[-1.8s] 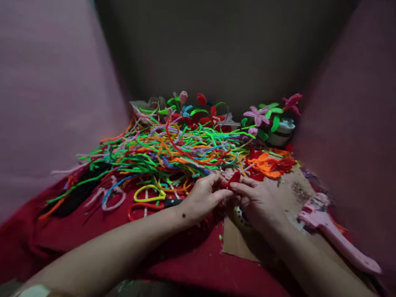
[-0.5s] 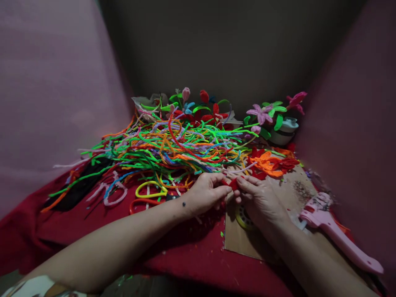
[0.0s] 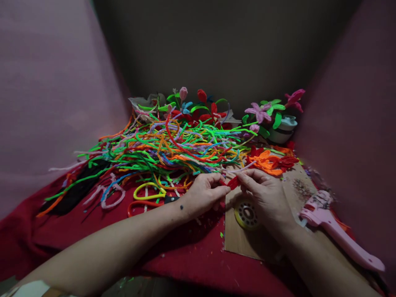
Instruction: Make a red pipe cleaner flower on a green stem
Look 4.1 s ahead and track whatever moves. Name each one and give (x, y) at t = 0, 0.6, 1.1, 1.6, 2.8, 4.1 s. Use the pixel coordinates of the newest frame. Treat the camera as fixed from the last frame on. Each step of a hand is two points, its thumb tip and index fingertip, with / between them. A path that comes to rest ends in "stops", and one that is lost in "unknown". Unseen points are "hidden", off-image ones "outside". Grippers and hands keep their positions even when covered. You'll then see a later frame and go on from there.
left hand: (232, 189)/(229, 193) (231, 189)/(228, 194) (235, 193)/(229, 196) (232, 183)/(227, 181) (230, 192)/(225, 195) (232, 189)/(230, 202)
right hand: (238, 173)/(239, 179) (230, 181)/(225, 177) (231, 182)/(226, 182) (232, 178)/(229, 184) (231, 188)/(227, 189) (234, 190)/(230, 193)

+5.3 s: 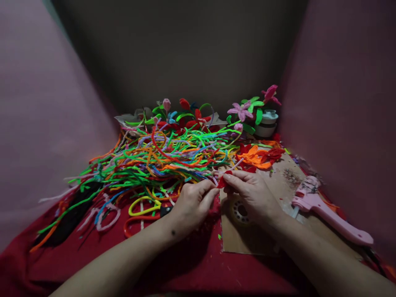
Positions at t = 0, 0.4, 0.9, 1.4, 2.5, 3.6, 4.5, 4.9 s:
red pipe cleaner petal: (224, 179) (222, 176) (249, 161) (233, 172) (221, 174) (216, 177) (217, 176) (257, 148)
left hand: (218, 190)/(215, 202) (219, 186)/(219, 201) (244, 149)/(244, 151) (264, 148)/(261, 147) (267, 131)/(262, 133) (264, 150)/(263, 151) (262, 135)/(265, 133) (260, 143)/(258, 144)
right hand: (223, 175)/(222, 186) (221, 179)/(221, 185) (245, 168)/(241, 174) (247, 175)/(238, 179) (237, 180)/(230, 181) (233, 185)/(228, 188) (234, 182)/(227, 183) (258, 149)/(254, 154)

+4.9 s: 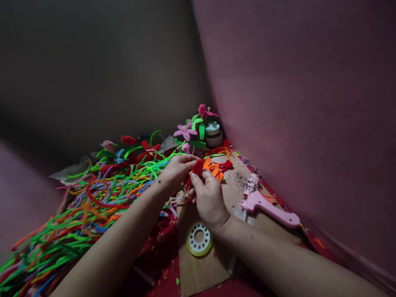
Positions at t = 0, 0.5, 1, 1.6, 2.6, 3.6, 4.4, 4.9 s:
red pipe cleaner petal: (197, 168) (196, 170) hidden hidden (165, 222) hidden hidden hidden
pile of colorful pipe cleaners: (96, 202) (96, 202) (96, 202) (96, 202) (96, 202) (96, 202) (100, 210) (100, 208)
left hand: (200, 162)/(201, 162) (200, 167)/(196, 164) (222, 160)/(218, 165) (183, 237)/(202, 224) (71, 236)/(70, 214) (22, 239)/(30, 231) (70, 258)/(71, 265) (57, 266)/(55, 273)
right hand: (192, 172)/(192, 177) (200, 172)/(199, 179) (187, 184)/(186, 200) (176, 213)/(174, 224) (159, 260)/(161, 272) (111, 224)/(93, 205) (122, 196)/(114, 192) (127, 195)/(118, 191)

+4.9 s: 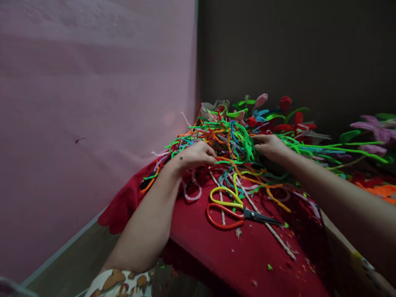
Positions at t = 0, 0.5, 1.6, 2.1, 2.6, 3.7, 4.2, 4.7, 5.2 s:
long red pipe cleaner: hidden hidden hidden (209, 151) (210, 142) (251, 155) (277, 150) (311, 146) outside
pile of colorful pipe cleaners: (235, 144) (235, 142) (232, 144) (235, 144) (236, 144) (244, 146) (240, 148) (238, 149) (254, 149)
left hand: (216, 165)/(214, 168) (209, 143)/(208, 146) (215, 172)/(213, 169) (206, 159)/(207, 159) (213, 139)/(214, 138) (223, 162)/(218, 166) (216, 163)/(217, 164) (211, 167)/(214, 160) (214, 168)/(216, 163)

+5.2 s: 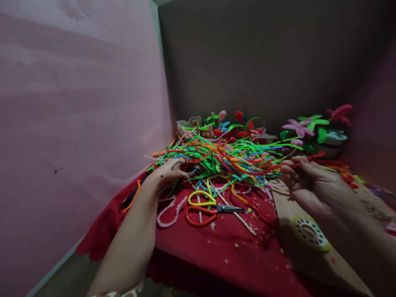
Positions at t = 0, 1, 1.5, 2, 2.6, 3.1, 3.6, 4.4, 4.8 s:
long red pipe cleaner: (297, 163) (310, 168) (317, 183) (308, 194) (327, 187) (355, 187) (304, 193) (291, 203) (289, 196)
left hand: (189, 177)/(191, 172) (299, 146)/(292, 152) (338, 164)/(335, 170) (331, 171)/(328, 179) (354, 160)/(345, 166) (328, 178)/(324, 192) (245, 155)/(252, 156) (222, 161)/(231, 159) (247, 165)/(256, 164)
right hand: (296, 161)/(298, 158) (336, 177)/(329, 178) (331, 200)/(322, 203) (338, 207)/(325, 209) (343, 206)/(324, 208) outside/(392, 169) outside/(357, 177) (366, 171)/(336, 164) (361, 166)/(335, 156)

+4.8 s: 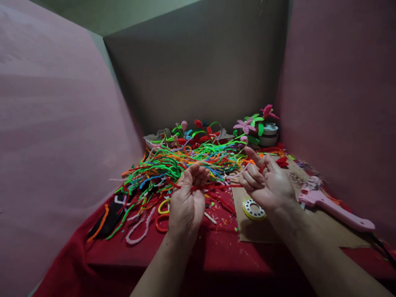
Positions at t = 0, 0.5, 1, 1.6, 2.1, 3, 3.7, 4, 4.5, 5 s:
long red pipe cleaner: (223, 186) (229, 172) (225, 170) (212, 166) (212, 169) (216, 177) (218, 179) (215, 191) (215, 194) (214, 194)
scissors with red and yellow handles: (168, 214) (168, 214) (168, 214) (168, 214) (168, 214) (168, 214) (168, 214) (168, 214) (177, 212) (181, 201)
left hand: (189, 169)/(197, 167) (214, 175)/(214, 176) (216, 173)/(218, 176) (215, 171)/(220, 170) (214, 172)/(220, 171) (218, 177)/(218, 179) (216, 176)/(216, 179) (191, 190)/(192, 193) (169, 213)/(168, 216) (167, 208)/(168, 215)
right hand: (265, 153)/(247, 149) (255, 155)/(244, 154) (227, 171)/(229, 168) (216, 179)/(213, 180) (216, 182)/(217, 191) (217, 178)/(219, 182) (219, 178)/(221, 181) (221, 179)/(225, 183) (221, 185)/(224, 185) (220, 187)/(223, 191)

